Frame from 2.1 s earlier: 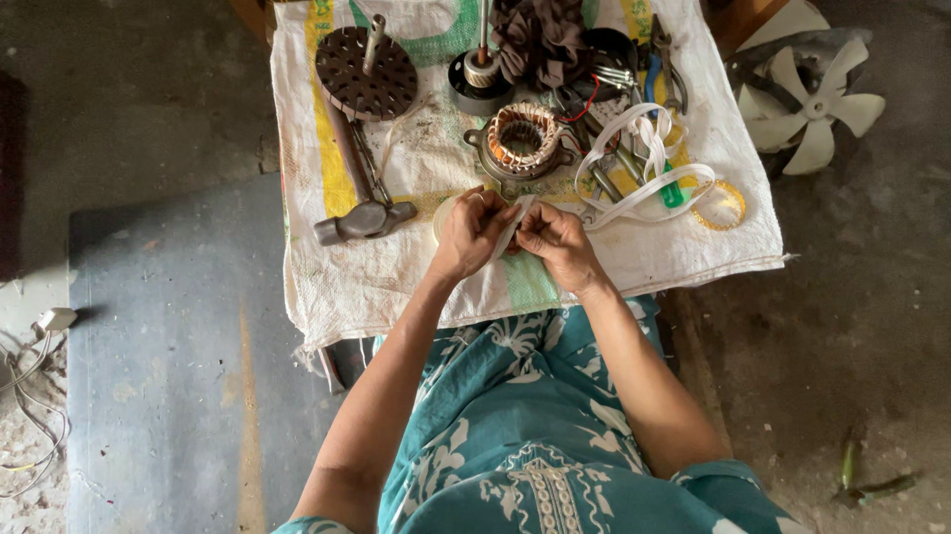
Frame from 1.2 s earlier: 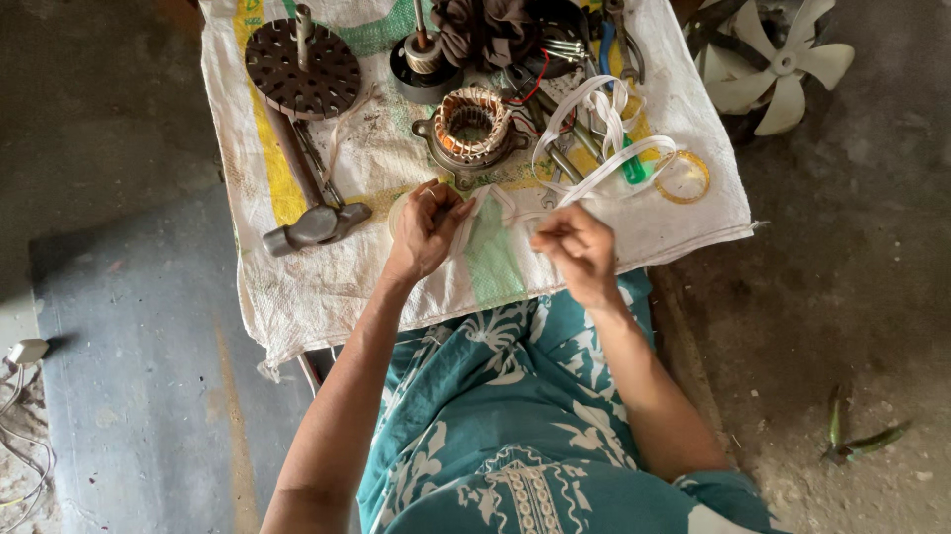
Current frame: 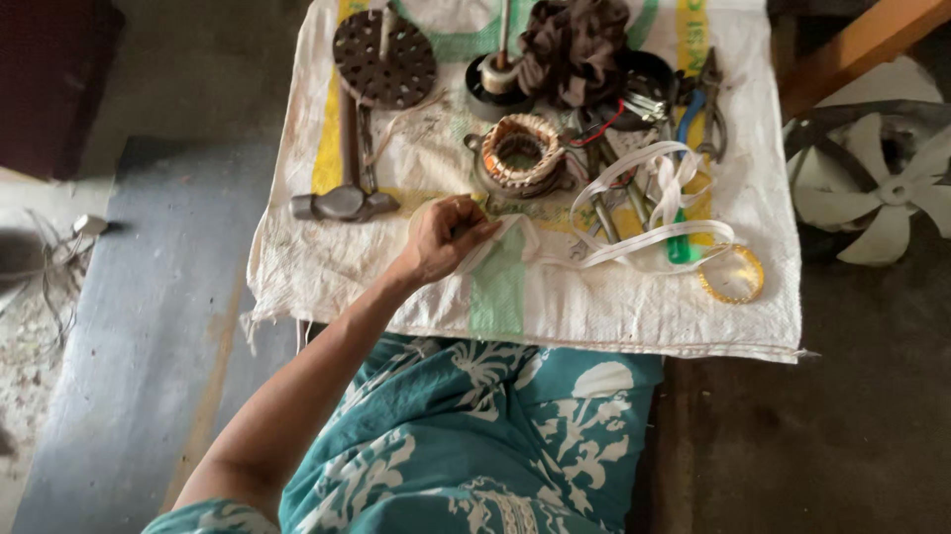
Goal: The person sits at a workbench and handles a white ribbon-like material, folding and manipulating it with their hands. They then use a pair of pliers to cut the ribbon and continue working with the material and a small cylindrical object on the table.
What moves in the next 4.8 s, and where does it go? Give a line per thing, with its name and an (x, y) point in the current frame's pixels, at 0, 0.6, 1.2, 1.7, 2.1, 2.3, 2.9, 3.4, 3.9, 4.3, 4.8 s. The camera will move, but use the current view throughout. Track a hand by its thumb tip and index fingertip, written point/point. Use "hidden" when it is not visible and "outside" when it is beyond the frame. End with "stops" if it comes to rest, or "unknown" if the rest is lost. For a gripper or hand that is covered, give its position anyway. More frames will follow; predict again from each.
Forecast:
white ribbon: (624, 242) (612, 228) (595, 231) (596, 233) (589, 227) (585, 228) (601, 235) (601, 228) (592, 211) (580, 225) (577, 231)
green-handled cutting pliers: hidden hidden (519, 278) (516, 283) (521, 284) (539, 295) (595, 314) (635, 301) (632, 297) (544, 309) (520, 288)
left hand: (496, 228)/(480, 232) (503, 207)/(492, 218) (479, 209)/(478, 216) (490, 220)/(486, 228) (492, 225)/(489, 214) (480, 224)/(495, 222) (490, 234)/(502, 216) (490, 237)/(499, 214) (490, 239)/(496, 217) (489, 241)/(497, 218) (487, 248)/(498, 221)

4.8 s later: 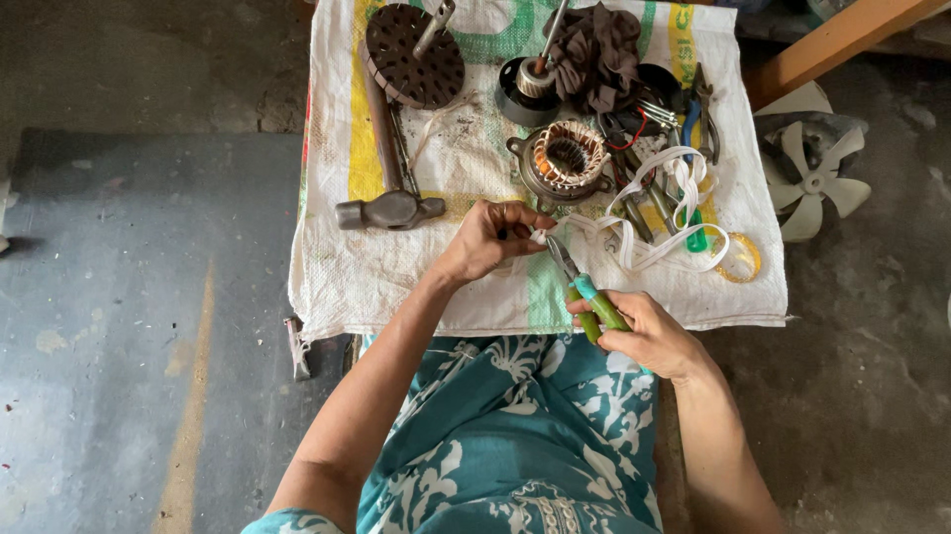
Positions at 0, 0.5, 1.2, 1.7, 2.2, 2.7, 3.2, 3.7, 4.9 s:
white ribbon: (630, 237) (628, 237) (629, 237) (631, 238) (627, 248) (629, 254) (634, 265) (645, 266) (647, 264)
green-handled cutting pliers: (582, 288) (583, 284) (583, 283) (585, 282) (565, 288) (553, 291) (542, 285) (557, 313) (558, 301)
left hand: (536, 249)/(550, 224) (536, 249)/(550, 223) (535, 252)/(550, 226) (536, 256)/(546, 236) (517, 247)/(559, 192) (515, 248)/(551, 217) (513, 244)/(537, 217) (519, 239)/(526, 246) (521, 243)/(522, 249)
right hand: (600, 340)/(573, 312) (602, 338)/(573, 310) (600, 336)/(577, 314) (596, 331)/(588, 326) (573, 341)/(565, 330) (563, 343)/(552, 330) (535, 332)/(527, 313) (551, 377)/(563, 365) (558, 357)/(536, 316)

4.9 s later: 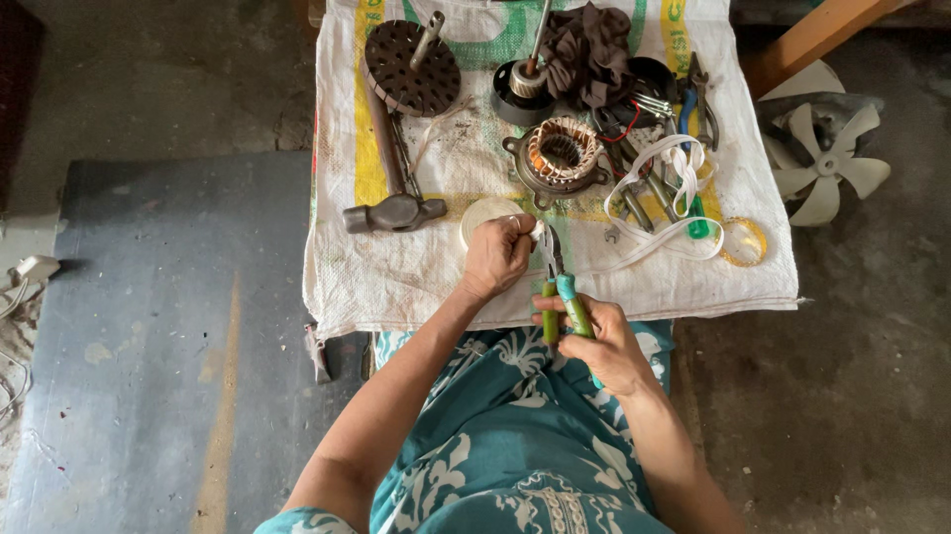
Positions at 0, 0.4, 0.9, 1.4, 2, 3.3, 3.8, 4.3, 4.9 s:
green-handled cutting pliers: (562, 289) (563, 286) (559, 280) (566, 320) (554, 293) (565, 310) (690, 318) (693, 215) (719, 134)
left hand: (523, 236)/(524, 241) (526, 239)/(526, 240) (534, 244)/(542, 238) (541, 247)/(542, 248) (537, 254)/(539, 252) (541, 244)/(541, 243) (530, 223)/(539, 220) (522, 230)/(531, 228) (518, 222)/(528, 229)
right hand: (564, 344)/(541, 305) (564, 338)/(545, 300) (554, 328)/(543, 309) (557, 374)/(567, 370) (550, 328)/(553, 308) (558, 355)/(561, 343) (652, 365)/(659, 358) (679, 249)/(689, 240) (699, 158)/(729, 153)

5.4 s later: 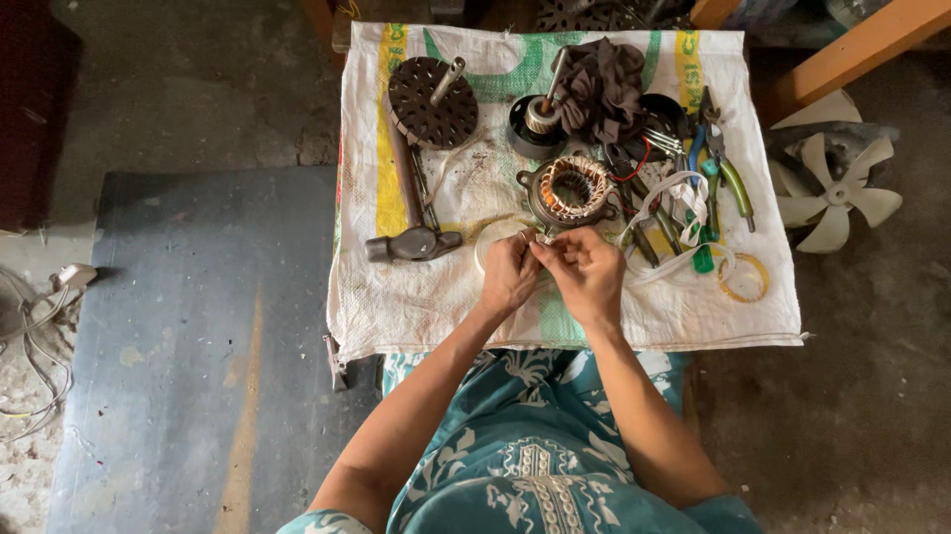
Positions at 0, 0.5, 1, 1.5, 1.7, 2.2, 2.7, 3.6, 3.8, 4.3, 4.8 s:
white ribbon: (654, 271) (652, 269) (655, 269) (650, 277) (642, 282) (636, 281) (634, 288) (628, 279) (629, 267) (623, 241) (622, 252)
left hand: (533, 245)/(536, 244) (545, 249)/(544, 230) (535, 235)/(539, 242) (541, 232)/(538, 243) (540, 231)/(529, 237) (549, 229)/(530, 238) (530, 239)/(517, 258) (501, 236)/(504, 249) (503, 236)/(506, 247) (527, 290)/(517, 299) (514, 239)/(503, 251)
right hand: (538, 248)/(552, 244) (548, 240)/(553, 242) (558, 243)/(557, 243) (545, 242)/(538, 258) (544, 243)/(535, 258) (550, 248)/(549, 267) (551, 259)/(543, 265) (569, 247)/(556, 263) (575, 238)/(554, 251) (539, 275)/(527, 301) (570, 229)/(567, 250)

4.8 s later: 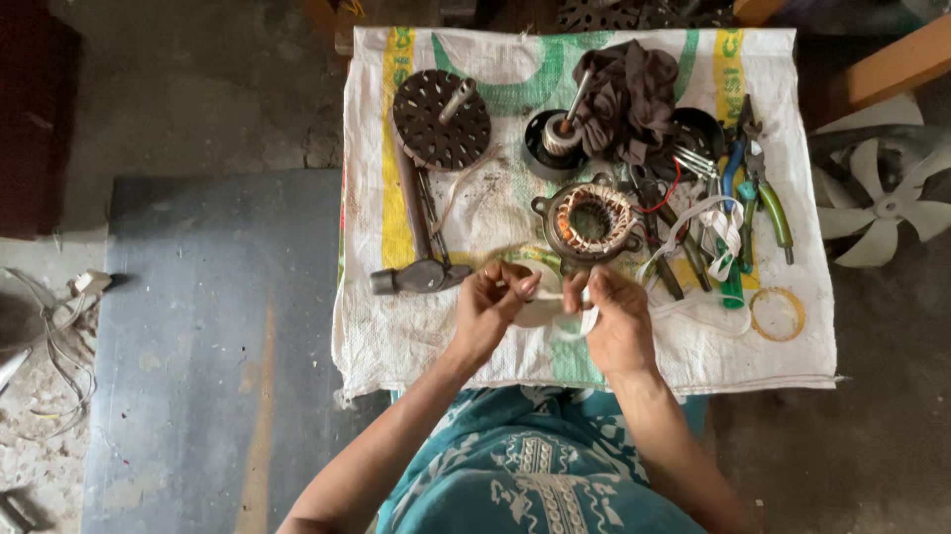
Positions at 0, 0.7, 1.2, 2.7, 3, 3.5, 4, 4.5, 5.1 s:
white ribbon: (654, 309) (662, 324) (662, 353) (611, 381) (603, 423) (621, 445) (625, 456) (624, 319) (626, 284)
white ribbon roll: (528, 289) hidden hidden (499, 281) (501, 281) (514, 292) (514, 289) (504, 290) (509, 308)
left hand: (531, 281)/(519, 293) (533, 263)/(525, 251) (541, 262)/(525, 254) (551, 284)/(547, 259) (554, 284)/(527, 234) (573, 301)/(540, 263) (573, 301)/(545, 264) (552, 293)/(547, 269) (583, 302)/(588, 307)
right hand: (594, 283)/(591, 305) (579, 328)/(575, 350) (598, 401)/(612, 429) (611, 332)/(606, 352) (594, 388)/(592, 410) (577, 464)/(588, 483) (591, 486)/(599, 508) (640, 314)/(631, 319) (618, 276)/(623, 286)

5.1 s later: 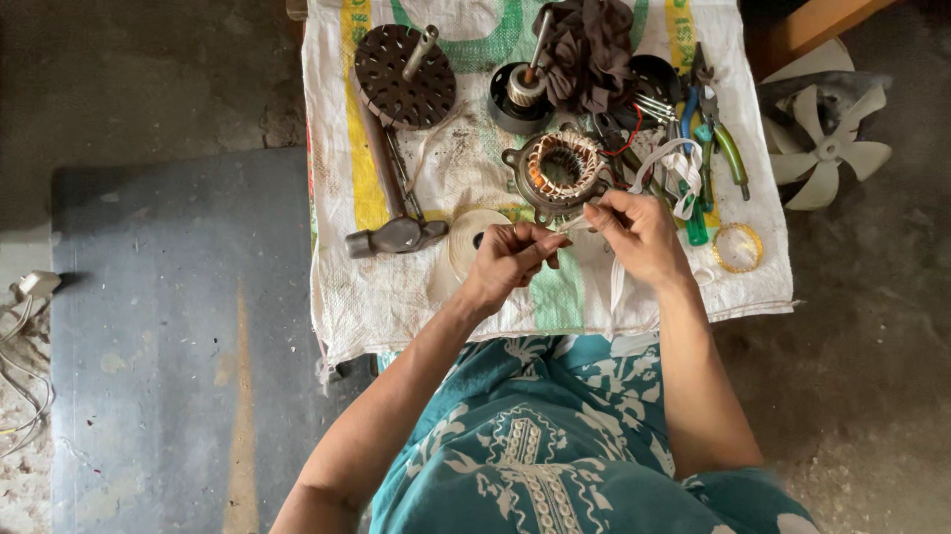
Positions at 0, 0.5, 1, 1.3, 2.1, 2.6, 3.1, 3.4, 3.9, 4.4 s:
white ribbon: (594, 220) (588, 264) (577, 254) (575, 245) (564, 222) (568, 226) (537, 227) (536, 223) (530, 203) (535, 200)
green-handled cutting pliers: (712, 131) (714, 127) (714, 138) (761, 125) (587, 284) (590, 281) (588, 279) (582, 274) (568, 258) (557, 246)
left hand: (555, 241)/(560, 248) (525, 215)/(537, 220) (529, 227)/(537, 213) (528, 233)/(534, 214) (532, 235)/(536, 214) (536, 244)/(545, 216) (537, 249)/(546, 218) (535, 242)/(546, 209) (530, 223)/(542, 188) (535, 219)/(539, 192)
right hand: (586, 211)/(591, 222) (712, 147)/(729, 136) (697, 166)/(730, 144) (714, 158)/(771, 138) (596, 323)/(581, 298) (607, 320)/(583, 301) (602, 320)/(580, 306) (588, 313)/(582, 309) (535, 287)/(562, 248) (518, 274)/(537, 250)

